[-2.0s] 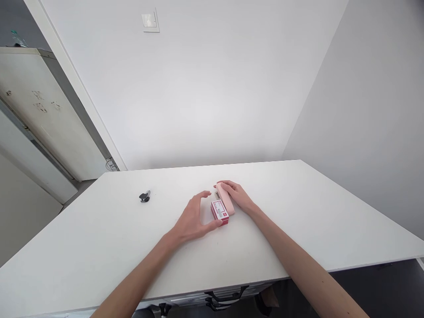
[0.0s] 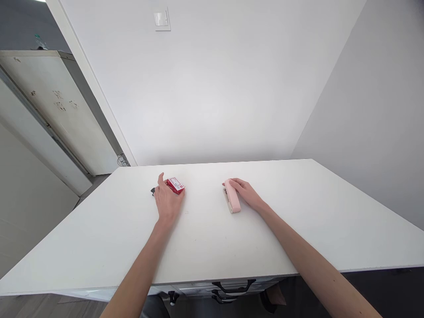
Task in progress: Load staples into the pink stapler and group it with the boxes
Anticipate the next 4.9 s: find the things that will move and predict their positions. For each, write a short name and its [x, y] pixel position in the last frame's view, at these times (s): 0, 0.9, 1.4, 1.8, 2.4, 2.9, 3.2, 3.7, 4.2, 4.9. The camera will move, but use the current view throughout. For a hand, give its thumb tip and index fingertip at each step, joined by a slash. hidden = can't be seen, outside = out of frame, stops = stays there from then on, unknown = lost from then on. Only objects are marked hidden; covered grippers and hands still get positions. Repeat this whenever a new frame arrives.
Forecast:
pink stapler: [232, 196] [232, 197] [231, 196] [230, 197] [231, 197] [231, 201] [231, 202] [222, 198] [219, 197] [218, 197]
red and white staple box: [176, 184] [192, 187] [204, 191] [197, 191] [186, 187] [186, 187] [183, 188] stops
red and white staple box: [175, 188] [179, 184] [189, 187] [183, 187] [174, 186] stops
red and white staple box: [176, 192] [175, 191] [174, 190] [167, 191] [163, 191] stops
left hand: [184, 189]/[164, 173] [185, 186]/[173, 175] [206, 197]/[207, 187] [200, 194]/[196, 188] [186, 194]/[188, 186] [189, 193]/[191, 186] [185, 192]/[187, 191] [204, 196]/[207, 198] [213, 200]/[212, 202] [215, 205]/[211, 207]
right hand: [231, 181]/[225, 184] [231, 182]/[225, 185] [231, 181]/[225, 184] [231, 182]/[224, 185] [231, 181]/[224, 184] [224, 196]/[221, 186] [225, 198]/[223, 190] [223, 196]/[217, 194] [218, 198]/[214, 193] [217, 197]/[214, 194]

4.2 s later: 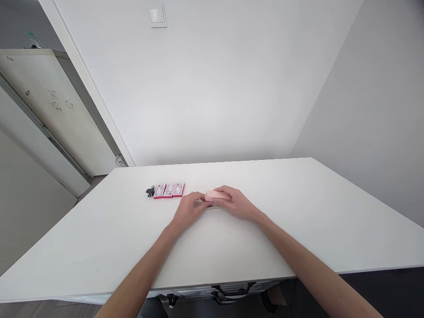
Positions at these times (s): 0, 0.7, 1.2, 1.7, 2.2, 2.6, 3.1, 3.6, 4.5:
pink stapler: [217, 198] [217, 198] [219, 199] [219, 199] [219, 200] [218, 201] [219, 204] [218, 208] [216, 201]
left hand: [212, 201]/[210, 203] [214, 206]/[209, 208] [214, 208]/[216, 201] [215, 207]/[217, 205] [214, 205]/[216, 206] [211, 204]/[217, 206] [212, 208]/[217, 211] [215, 208]/[217, 212] [186, 180]/[186, 183]

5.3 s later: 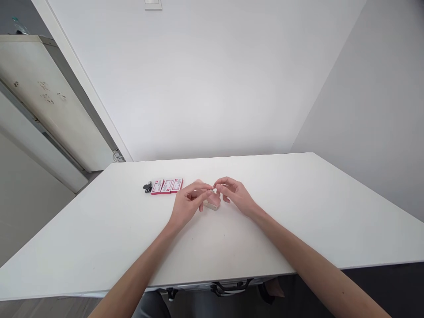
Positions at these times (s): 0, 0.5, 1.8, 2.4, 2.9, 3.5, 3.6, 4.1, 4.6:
pink stapler: [211, 200] [204, 200] [157, 191] stops
red and white staple box: [176, 185] [176, 185] [176, 185] [196, 188] [217, 201] [224, 217] [223, 216] [212, 201] [205, 197]
strip of metal staples: [214, 187] [217, 196] [227, 175] [227, 175] [223, 178] stops
left hand: [212, 192]/[213, 191] [215, 197]/[210, 189] [181, 196]/[189, 187] [195, 196]/[202, 187] [212, 202]/[210, 187] [223, 217]/[221, 206] [223, 216]/[222, 204] [217, 204]/[212, 188] [212, 198]/[203, 184]
right hand: [218, 186]/[215, 187] [217, 196]/[212, 203] [229, 174]/[225, 180] [228, 176]/[225, 181] [226, 178]/[222, 183] [224, 180]/[220, 186] [224, 179]/[221, 185] [227, 177]/[223, 184] [227, 177]/[224, 185]

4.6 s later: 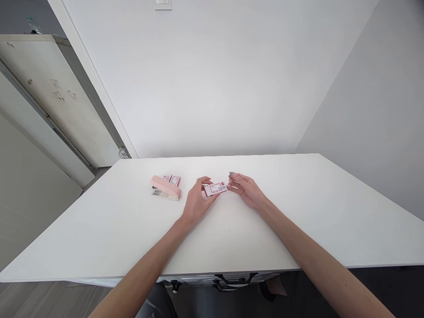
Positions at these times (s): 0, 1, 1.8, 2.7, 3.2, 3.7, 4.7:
red and white staple box: [215, 189] [224, 196] [224, 198] [224, 198] [224, 199] [216, 191] [186, 182]
strip of metal staples: [231, 174] [220, 186] [217, 194] hidden hidden hidden hidden
left hand: [218, 193]/[210, 180] [211, 190]/[211, 186] [215, 190]/[215, 187] [216, 193]/[216, 188] [219, 194]/[221, 187] [217, 195]/[211, 191] [216, 201]/[224, 198]
right hand: [235, 173]/[231, 181] [221, 188]/[221, 189] [220, 194]/[218, 194] [225, 188]/[219, 190] [227, 190]/[219, 188] [232, 182]/[227, 180] [231, 190]/[224, 191]

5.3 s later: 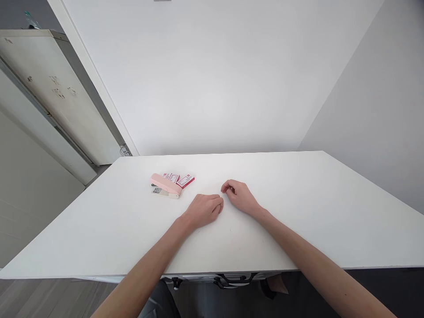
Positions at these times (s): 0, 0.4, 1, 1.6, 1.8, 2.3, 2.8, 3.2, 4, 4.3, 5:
pink stapler: [166, 185] [166, 185] [166, 185] [166, 185] [166, 185] [166, 185] [166, 185] [166, 185] [166, 185] [169, 189] [197, 193]
left hand: [215, 206]/[217, 214] [214, 206]/[218, 214] [214, 205]/[217, 212] [214, 206]/[216, 213] [213, 206]/[217, 213] [213, 205]/[217, 212] [214, 205]/[217, 212] [213, 205]/[217, 212] [183, 178]/[186, 175] [156, 177]/[146, 170] [189, 175]/[185, 165]
right hand: [230, 192]/[224, 194] [230, 192]/[224, 194] [230, 191]/[224, 194] [230, 192]/[224, 194] [230, 191]/[224, 194] [230, 192]/[223, 194] [231, 191]/[224, 193] [230, 191]/[224, 193] [230, 192]/[223, 194] [230, 192]/[223, 195] [220, 192]/[216, 190]

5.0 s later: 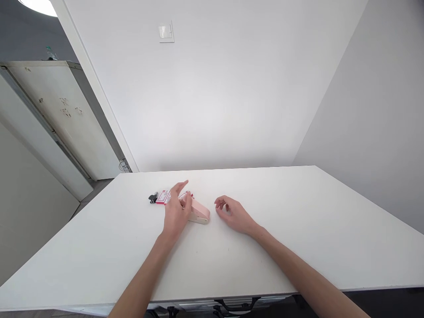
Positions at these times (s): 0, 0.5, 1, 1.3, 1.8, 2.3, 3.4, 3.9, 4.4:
pink stapler: [197, 211] [214, 207] [217, 205] [218, 205] [220, 205] [222, 206] stops
left hand: [190, 194]/[186, 184] [212, 212]/[205, 191] [214, 208]/[209, 213] [215, 209]/[209, 214] [217, 213]/[213, 214] [211, 205]/[209, 204] [196, 205]/[193, 197] [194, 204]/[191, 195] [197, 200]/[193, 192]
right hand: [219, 210]/[216, 207] [216, 211]/[215, 205] [217, 209]/[216, 204] [219, 208]/[217, 204] [221, 203]/[218, 201] [223, 203]/[219, 198] [227, 200]/[225, 195] [230, 198]/[227, 192] [234, 194]/[234, 187]

